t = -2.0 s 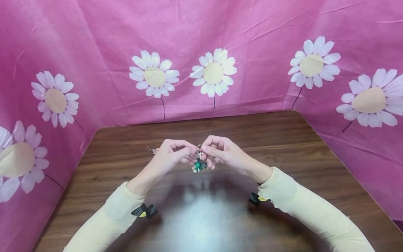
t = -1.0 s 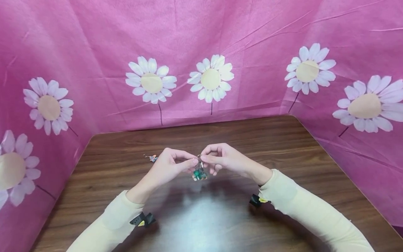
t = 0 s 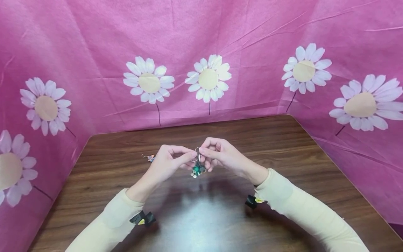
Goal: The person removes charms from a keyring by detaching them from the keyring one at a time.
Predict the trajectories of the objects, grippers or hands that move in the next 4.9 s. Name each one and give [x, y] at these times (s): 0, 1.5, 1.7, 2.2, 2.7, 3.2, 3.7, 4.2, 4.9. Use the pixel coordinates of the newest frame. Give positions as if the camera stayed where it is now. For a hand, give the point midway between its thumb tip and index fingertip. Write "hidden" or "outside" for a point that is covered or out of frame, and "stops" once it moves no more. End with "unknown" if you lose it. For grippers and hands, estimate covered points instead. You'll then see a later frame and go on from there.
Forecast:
metal keyring with key and blue charm: [199, 160] [199, 168] [199, 170] [198, 167] [198, 164] [200, 167] [199, 161] [200, 169] [196, 171]
bright green charm with small ring: [196, 170] [194, 176] [194, 177] [194, 175] [194, 173] [196, 176] [196, 170] [195, 177] [192, 180]
left hand: [200, 157] [199, 166] [199, 168] [199, 164] [199, 163] [200, 165] [201, 160] [199, 167] [197, 169]
right hand: [203, 154] [202, 163] [202, 165] [202, 162] [201, 160] [203, 163] [203, 156] [203, 163] [200, 166]

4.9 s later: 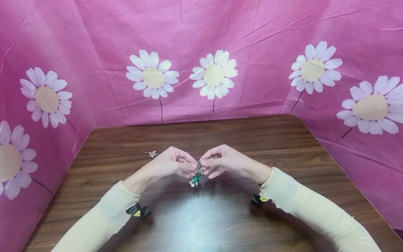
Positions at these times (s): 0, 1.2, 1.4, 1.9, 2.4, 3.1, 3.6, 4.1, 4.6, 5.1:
metal keyring with key and blue charm: [200, 170] [203, 183] [203, 178] [205, 182] [203, 178] [203, 178] [204, 172] [201, 166] [203, 168] [202, 164]
bright green charm with small ring: [195, 179] [199, 185] [197, 183] [199, 186] [199, 185] [197, 185] [199, 180] [197, 175] [192, 168] [189, 172]
left hand: [201, 168] [205, 175] [204, 172] [204, 174] [203, 172] [203, 174] [205, 169] [203, 165] [197, 161] [191, 162]
right hand: [204, 166] [208, 179] [208, 175] [208, 176] [208, 172] [206, 174] [208, 168] [207, 161] [209, 158] [209, 156]

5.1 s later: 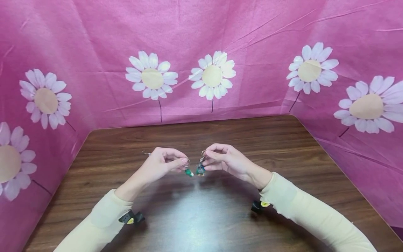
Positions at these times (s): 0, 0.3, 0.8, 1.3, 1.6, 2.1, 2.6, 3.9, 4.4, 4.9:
bright green charm with small ring: [188, 171] [172, 167] [147, 163] [131, 166] stops
left hand: [190, 162] [174, 158] [146, 155] [127, 161] [129, 160] [126, 158] unknown

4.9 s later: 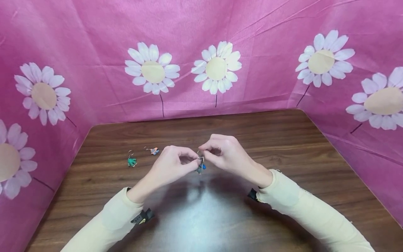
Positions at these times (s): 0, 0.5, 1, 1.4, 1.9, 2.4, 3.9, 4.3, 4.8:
metal keyring with key and blue charm: [201, 162] [201, 162] [201, 164] [200, 162] [198, 164] [201, 165] [199, 165] [198, 171] [200, 180]
green and yellow charm with small ring: hidden hidden hidden hidden hidden [191, 173] [194, 171] [194, 176] [193, 183]
left hand: [203, 164] [204, 164] [204, 162] [203, 160] [202, 158] [202, 161] [201, 161] [201, 167] [201, 174]
right hand: [205, 152] [204, 154] [205, 154] [205, 153] [204, 157] [204, 159] [204, 158] [203, 164] [205, 174]

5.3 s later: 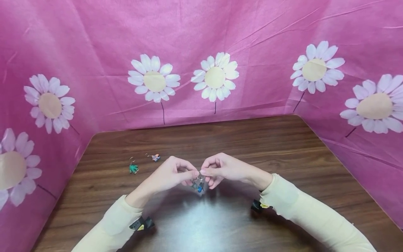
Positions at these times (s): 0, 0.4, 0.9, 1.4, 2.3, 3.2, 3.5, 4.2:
metal keyring with key and blue charm: [200, 183] [200, 174] [203, 183] [200, 173] [200, 178] [197, 174] [199, 182] [198, 181]

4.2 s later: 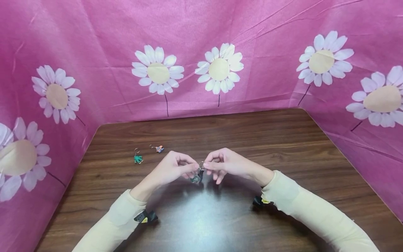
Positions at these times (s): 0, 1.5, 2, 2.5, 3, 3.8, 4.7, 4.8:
metal keyring with key and blue charm: [201, 173] [207, 167] [208, 164] [208, 163] [208, 162] [203, 158] stops
green and yellow charm with small ring: [195, 179] [196, 182] [176, 183] [146, 171] [130, 166] [130, 161] stops
left hand: [203, 169] [200, 174] [176, 176] [141, 163] [130, 155] [129, 152] [129, 150] [139, 142]
right hand: [207, 169] [211, 162] [213, 157] [213, 155] [212, 154] [207, 150] stops

